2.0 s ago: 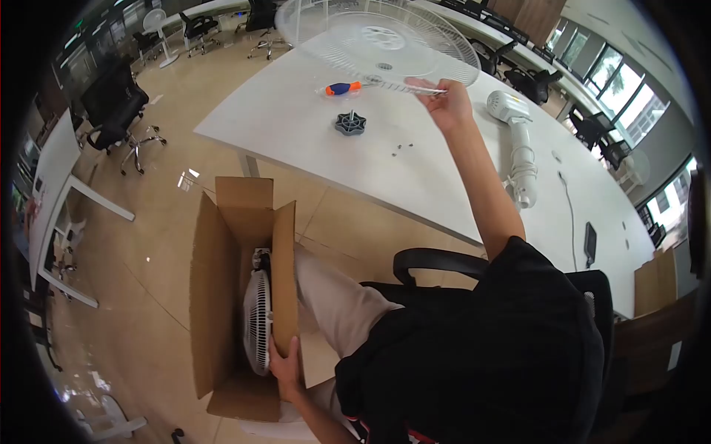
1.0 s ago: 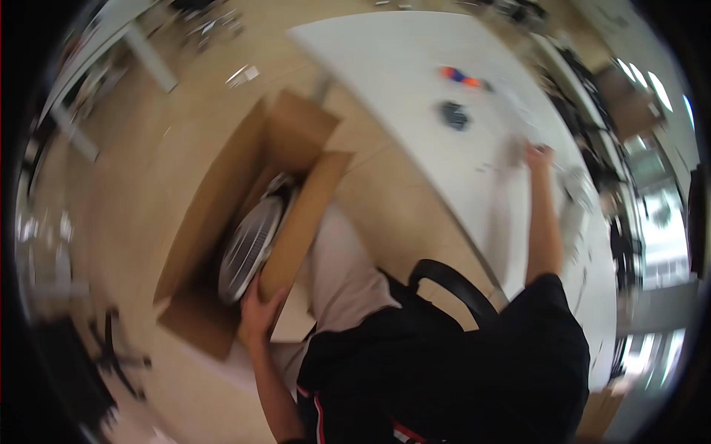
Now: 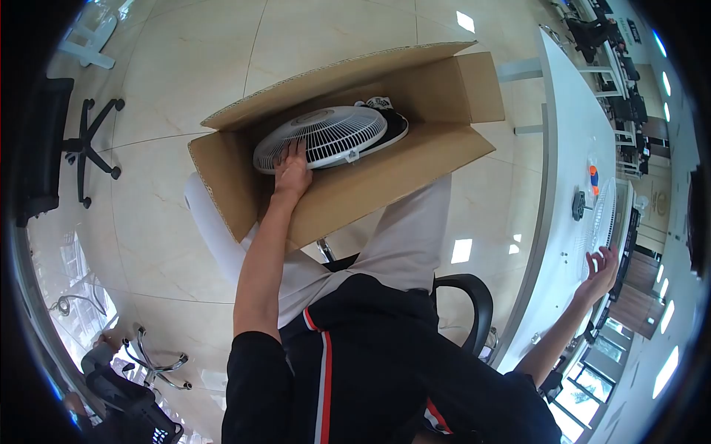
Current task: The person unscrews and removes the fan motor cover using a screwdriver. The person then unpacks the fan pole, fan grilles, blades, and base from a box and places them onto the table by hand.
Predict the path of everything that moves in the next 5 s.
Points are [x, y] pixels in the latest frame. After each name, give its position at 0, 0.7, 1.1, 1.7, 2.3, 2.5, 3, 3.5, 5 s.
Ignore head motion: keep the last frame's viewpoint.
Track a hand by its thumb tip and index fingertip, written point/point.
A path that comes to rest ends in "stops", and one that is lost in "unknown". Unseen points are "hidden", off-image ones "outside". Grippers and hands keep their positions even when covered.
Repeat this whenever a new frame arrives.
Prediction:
white front fan grille with logo: [320, 137] [310, 121] [315, 119] [372, 138] [452, 178] [474, 166] hidden [667, 207] [615, 223]
left hand: [305, 172]/[301, 141] [298, 149]/[289, 119] [288, 158]/[262, 131] [309, 187]/[293, 180] [269, 166]/[304, 157] [269, 153]/[310, 139] [355, 91]/[358, 48] [365, 180]/[349, 169] [352, 196]/[342, 178]
right hand: [607, 254]/[606, 244] [353, 105]/[351, 111] [361, 112]/[357, 108] [447, 164]/[435, 149] [541, 280]/[536, 246] [541, 330]/[558, 303] [563, 422]/[583, 411] [627, 281]/[641, 268] [598, 246]/[611, 238]

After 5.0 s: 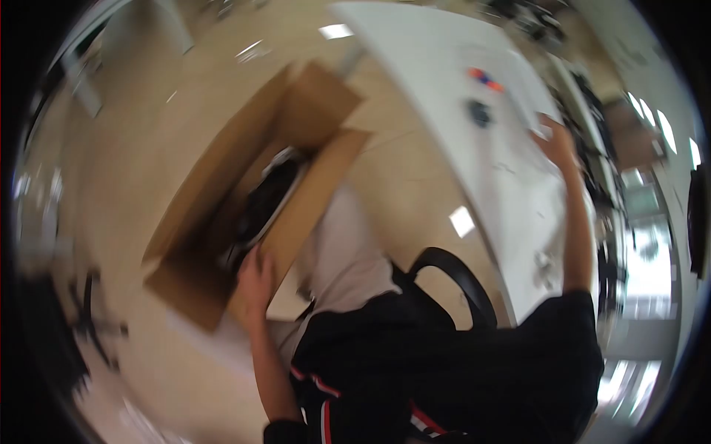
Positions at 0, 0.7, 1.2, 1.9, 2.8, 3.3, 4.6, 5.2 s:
white front fan grille with logo: [529, 98] [531, 115] stops
transparent fan blades: hidden [236, 226] [235, 218] [229, 223] [193, 312] [186, 328] [247, 280] [248, 276]
left hand: [268, 255]/[257, 246] [261, 258]/[248, 250] [257, 256]/[246, 248] [243, 291]/[246, 286] [209, 362]/[188, 292] [227, 361]/[170, 308] [259, 319]/[230, 290] [280, 307]/[228, 278]
right hand: [531, 131]/[538, 113] [249, 222]/[257, 211] [245, 213]/[246, 215] [305, 222]/[295, 217] [322, 274]/[295, 262] [305, 239]/[297, 224] [260, 274]/[239, 267] [260, 273]/[242, 264]

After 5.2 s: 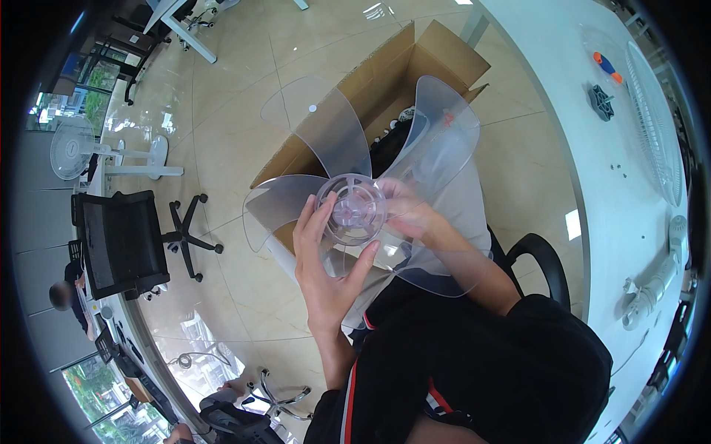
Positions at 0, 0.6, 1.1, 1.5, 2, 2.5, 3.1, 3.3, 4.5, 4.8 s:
transparent fan blades: [352, 209] [324, 196] [296, 222] [307, 207] [307, 212] [331, 199] hidden hidden [658, 115] [658, 114]
left hand: [374, 243]/[331, 203] [337, 228]/[294, 188] [270, 260]/[285, 199] [317, 239]/[283, 195] [287, 249]/[296, 192] [329, 230]/[339, 178] [396, 187]/[375, 162] [390, 202]/[371, 183] [395, 218]/[381, 188] [400, 218]/[376, 189]
right hand: [364, 209]/[349, 197] [350, 208]/[339, 196] [400, 194]/[383, 181] [380, 210]/[364, 181] [401, 206]/[385, 171] [383, 261]/[377, 176] unknown

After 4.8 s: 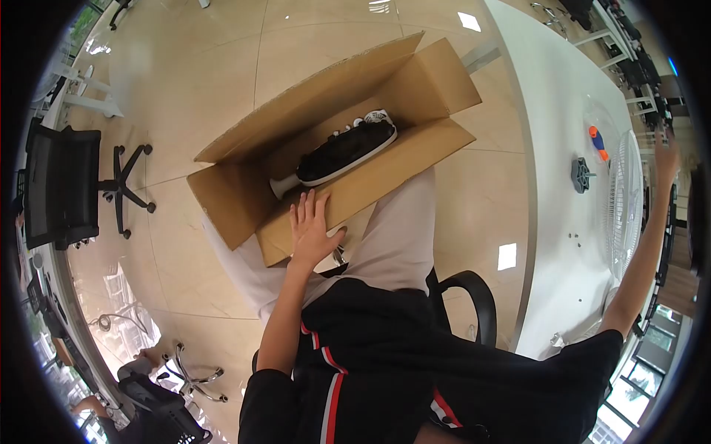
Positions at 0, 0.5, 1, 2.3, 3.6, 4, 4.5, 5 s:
round black and white fan base: [345, 153] [345, 153] [340, 151] [347, 147] [335, 149] [340, 202] [265, 176] [264, 199]
right hand: [656, 134]/[663, 130] [347, 161]/[344, 148] [318, 183]/[317, 165] [348, 159]/[343, 154] [349, 153]/[310, 149] [365, 293]/[319, 271] [357, 310]/[316, 303] [356, 328]/[328, 320]

